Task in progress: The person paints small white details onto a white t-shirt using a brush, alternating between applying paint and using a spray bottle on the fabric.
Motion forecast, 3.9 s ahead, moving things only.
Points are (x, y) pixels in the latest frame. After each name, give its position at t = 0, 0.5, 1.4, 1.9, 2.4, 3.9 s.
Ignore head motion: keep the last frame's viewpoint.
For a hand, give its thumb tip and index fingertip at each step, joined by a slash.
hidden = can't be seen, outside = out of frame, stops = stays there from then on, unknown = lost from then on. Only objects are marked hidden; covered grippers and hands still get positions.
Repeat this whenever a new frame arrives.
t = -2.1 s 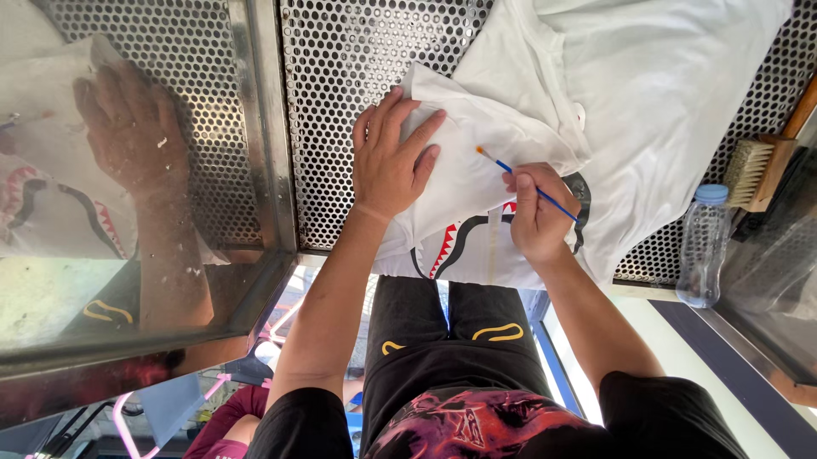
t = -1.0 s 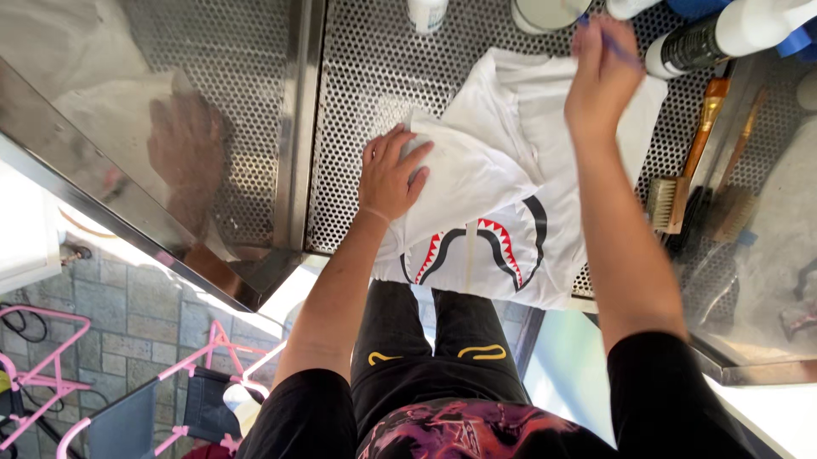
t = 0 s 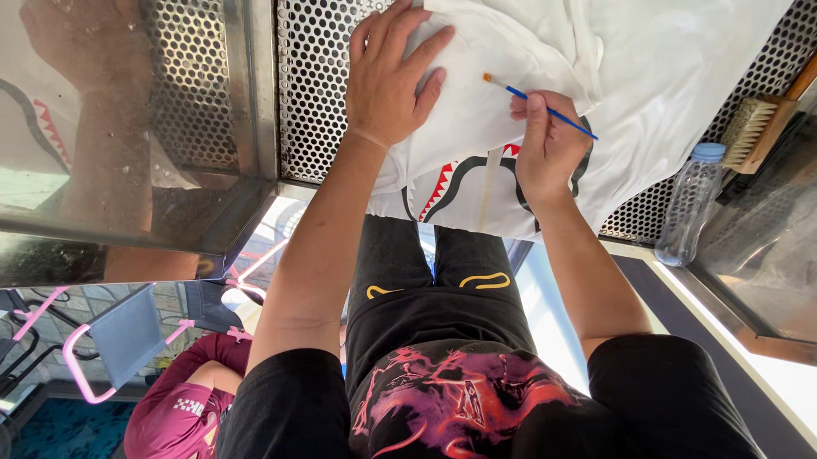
white t-shirt with shark print: (562, 83) (568, 75) (542, 87) (543, 108) (518, 76) (534, 63)
thin blue paintbrush: (540, 106) (555, 100) (612, 86) (660, 6) hidden outside
left hand: (442, 73)/(449, 31) (420, 90)/(424, 47) (403, 182)/(401, 173) (318, 182)/(325, 176) (306, 106)/(291, 92) outside
right hand: (537, 95)/(528, 95) (556, 90)/(548, 85) (590, 110)/(581, 97) outside unknown

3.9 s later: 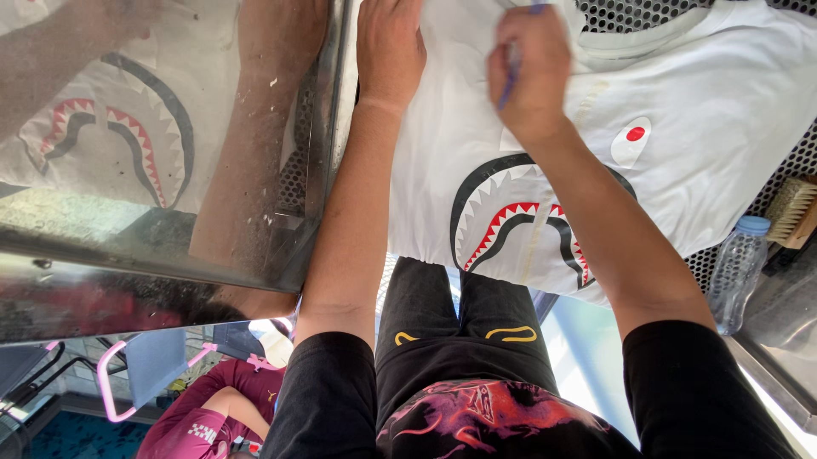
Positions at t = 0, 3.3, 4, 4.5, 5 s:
white t-shirt with shark print: (587, 140) (570, 142) stops
thin blue paintbrush: (513, 66) hidden (624, 145) (486, 79) (466, 73)
left hand: (411, 21)/outside (385, 168)/(357, 129) unknown

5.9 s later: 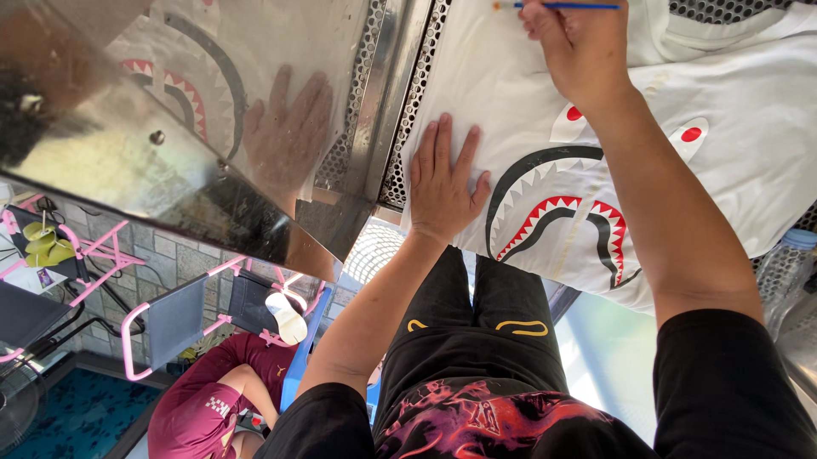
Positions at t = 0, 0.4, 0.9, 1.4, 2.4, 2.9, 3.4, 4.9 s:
thin blue paintbrush: (557, 5) (541, 31) (520, 38) (558, 10) (566, 4) hidden hidden hidden
right hand: (520, 22)/(514, 29) (514, 42)/(505, 47) (503, 39)/(501, 42) (510, 36)/(509, 40) (561, 4)/(560, 2) unknown

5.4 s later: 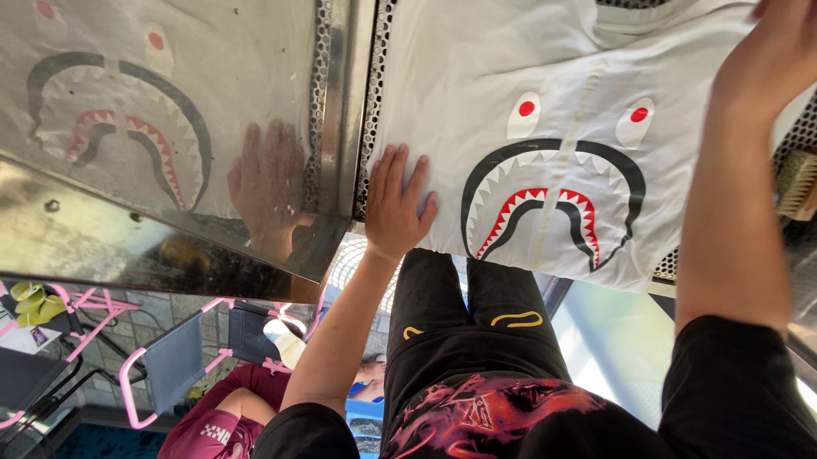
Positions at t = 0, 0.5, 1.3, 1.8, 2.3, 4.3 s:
thin blue paintbrush: hidden (491, 66) (444, 109) hidden hidden hidden
left hand: (430, 191)/(422, 157) (428, 191)/(421, 156) (422, 190)/(407, 153) (428, 193)/(407, 154) (427, 191)/(407, 151) (425, 190)/(406, 146)

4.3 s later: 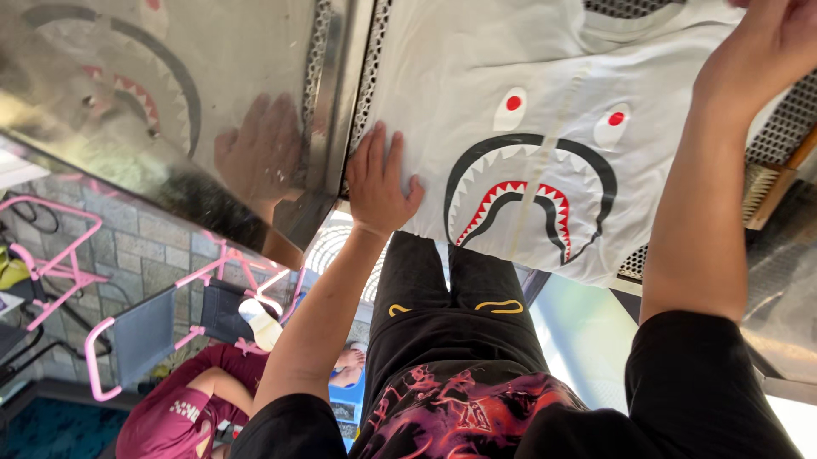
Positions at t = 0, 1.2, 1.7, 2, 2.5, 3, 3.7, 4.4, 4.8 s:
thin blue paintbrush: hidden (500, 24) (479, 46) (468, 59) (449, 78) (426, 111) (429, 66) (550, 26) (544, 52)
left hand: (411, 177)/(396, 134) (409, 175)/(394, 132) (410, 177)/(395, 135) (410, 178)/(395, 136) (410, 177)/(398, 134) (411, 175)/(398, 132) (408, 181)/(398, 139) (441, 28)/outside outside

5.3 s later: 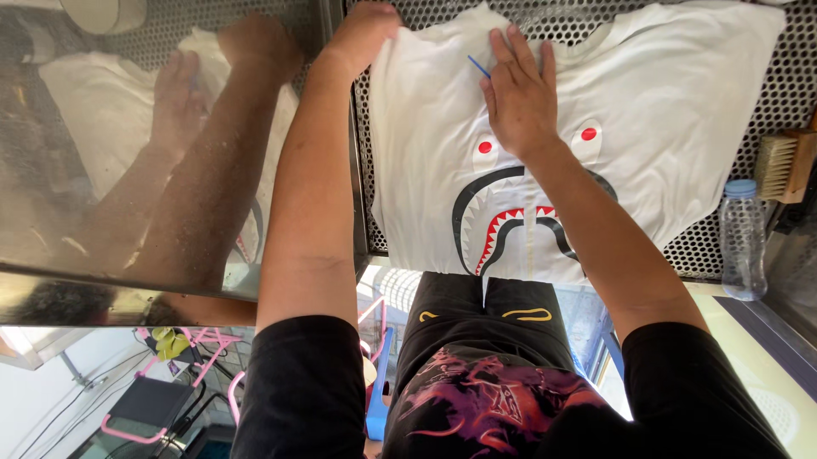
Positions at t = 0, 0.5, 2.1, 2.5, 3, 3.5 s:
thin blue paintbrush: (484, 71) (431, 124) (470, 104) (431, 99) hidden hidden
left hand: (409, 20)/(411, 25) (383, 17)/(365, 12) (432, 215)/(418, 182) (433, 214)/(419, 181) (432, 215)/(413, 181) (432, 215)/(408, 178)
right hand: (486, 80)/(496, 80) (437, 127)/(448, 121) (473, 99)/(470, 95) (423, 101)/(419, 98) unknown

